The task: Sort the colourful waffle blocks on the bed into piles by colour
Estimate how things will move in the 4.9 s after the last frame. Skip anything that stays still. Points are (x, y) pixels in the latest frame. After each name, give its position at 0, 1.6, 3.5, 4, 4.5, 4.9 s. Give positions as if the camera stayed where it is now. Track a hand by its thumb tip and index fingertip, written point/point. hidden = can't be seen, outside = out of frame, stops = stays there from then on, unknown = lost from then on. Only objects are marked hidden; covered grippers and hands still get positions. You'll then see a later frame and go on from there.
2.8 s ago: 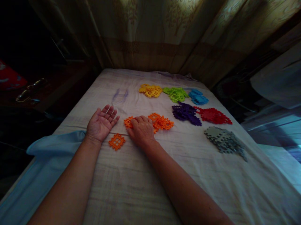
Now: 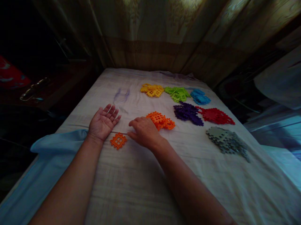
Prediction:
heap of colourful waffle blocks: hidden hidden hidden (158, 120) (149, 120) (151, 117)

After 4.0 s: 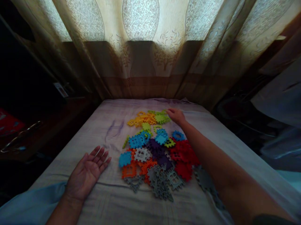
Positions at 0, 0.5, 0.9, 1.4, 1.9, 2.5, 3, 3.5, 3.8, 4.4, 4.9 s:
heap of colourful waffle blocks: (158, 153) (147, 154) (145, 160) (144, 153) (139, 159) (128, 163) (126, 168) (121, 153) (127, 146) (134, 144) (134, 147)
left hand: (91, 154)/(97, 147) (91, 153)/(99, 146) (89, 152)/(98, 145) (90, 152)/(97, 147) (90, 152)/(99, 145) (90, 151)/(100, 145) (89, 150)/(101, 145) (106, 152)/(109, 143) (113, 133)/(116, 129) (121, 126)/(117, 125) (133, 127)/(130, 124)
right hand: (165, 112)/(165, 112) (135, 120)/(140, 119) (143, 150)/(143, 141) (168, 145)/(168, 139) (160, 112)/(164, 109) (128, 136)/(132, 129) (180, 205)/(182, 168) (130, 165)/(135, 143) (134, 137)/(139, 121) (186, 152)/(189, 145) (140, 129)/(145, 122)

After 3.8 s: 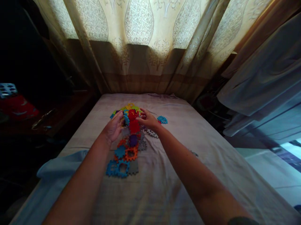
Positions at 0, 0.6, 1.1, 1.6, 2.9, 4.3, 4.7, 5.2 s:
heap of colourful waffle blocks: (131, 125) (133, 128) (134, 130) (134, 137) (134, 126) stops
grey lattice waffle block: hidden hidden hidden hidden (152, 148) (177, 140) (179, 140) (182, 142)
left hand: (122, 114)/(123, 112) (123, 114)/(119, 114) (133, 114)/(130, 112) (127, 143)/(122, 130) (137, 149)/(135, 138) (118, 146)/(117, 142) stops
right hand: (135, 119)/(138, 108) (171, 131)/(174, 127) (138, 116)/(142, 111) (147, 128)/(149, 119) (161, 144)/(157, 143) (177, 143)/(179, 138) (181, 143)/(181, 140) (165, 151)/(160, 148)

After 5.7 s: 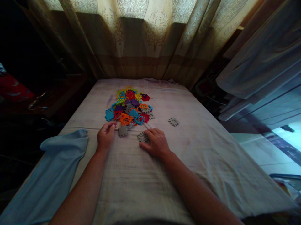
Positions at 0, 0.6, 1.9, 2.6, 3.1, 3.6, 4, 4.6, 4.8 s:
grey lattice waffle block: (143, 137) (172, 115) (175, 120) (175, 120) (175, 120) hidden hidden hidden hidden
grey triangular waffle block: hidden hidden (133, 129) (134, 132) (136, 131) (162, 114) (172, 119) stops
solid grey square waffle block: (123, 131) (123, 131) (124, 131) (124, 131) (123, 132) (124, 132) (124, 132) (126, 129) (132, 131)
left hand: (114, 125)/(115, 123) (114, 125)/(115, 123) (127, 135)/(123, 124) (126, 135)/(124, 124) (127, 136)/(124, 124) (126, 136)/(124, 126) (126, 136)/(124, 126) (129, 134)/(122, 119) (134, 136)/(127, 120)
right hand: (140, 143)/(142, 134) (170, 117)/(173, 113) (151, 127)/(147, 123) (135, 139)/(136, 135) (138, 132)/(140, 133) (164, 116)/(163, 117) (175, 118)/(175, 118) (155, 117)/(154, 119) (136, 129)/(136, 131)

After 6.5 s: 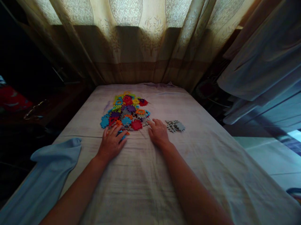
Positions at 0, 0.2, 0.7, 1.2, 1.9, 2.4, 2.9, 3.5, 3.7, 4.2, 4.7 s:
grey lattice waffle block: (147, 122) (146, 122) (153, 122) (178, 122) (176, 124) (176, 124) hidden hidden hidden hidden hidden
grey waffle block: hidden hidden hidden hidden (127, 129) (124, 129) (141, 121) (183, 126) (181, 127) hidden hidden
left hand: (125, 139)/(127, 132) (119, 139)/(121, 132) (119, 138)/(120, 130) (120, 138)/(120, 131) (120, 138)/(119, 129) (119, 138)/(117, 127) (119, 138)/(117, 127) (140, 133)/(140, 123) (138, 134)/(138, 125) (122, 140)/(122, 137) (120, 139)/(122, 136)
right hand: (150, 129)/(147, 122) (149, 129)/(147, 123) (153, 126)/(152, 125) (176, 121)/(177, 121) (138, 132)/(136, 130) (125, 133)/(123, 132) (147, 125)/(142, 125) (182, 126)/(180, 124) (179, 126)/(177, 124) (141, 128)/(139, 124) (136, 127)/(136, 121)

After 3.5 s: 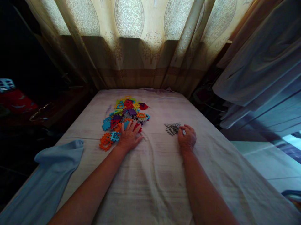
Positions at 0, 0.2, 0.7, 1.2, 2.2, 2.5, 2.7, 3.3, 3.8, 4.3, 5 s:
grey lattice waffle block: hidden hidden (136, 125) (135, 126) (163, 126) (170, 126) hidden hidden hidden hidden hidden
grey waffle block: hidden hidden hidden hidden (142, 117) (142, 117) (141, 117) (141, 116) (171, 120) (171, 122) (171, 124)
left hand: (141, 136)/(141, 126) (138, 137)/(139, 128) (123, 142)/(123, 140) (121, 142)/(123, 138) stops
right hand: (180, 129)/(179, 128) (178, 129)/(176, 127) (142, 131)/(140, 127) (136, 129)/(137, 124) (165, 120)/(166, 118) (143, 127)/(141, 123) (141, 128)/(140, 123) (145, 120)/(142, 118) (174, 118)/(173, 116) (167, 116)/(165, 114) (142, 125)/(140, 119)

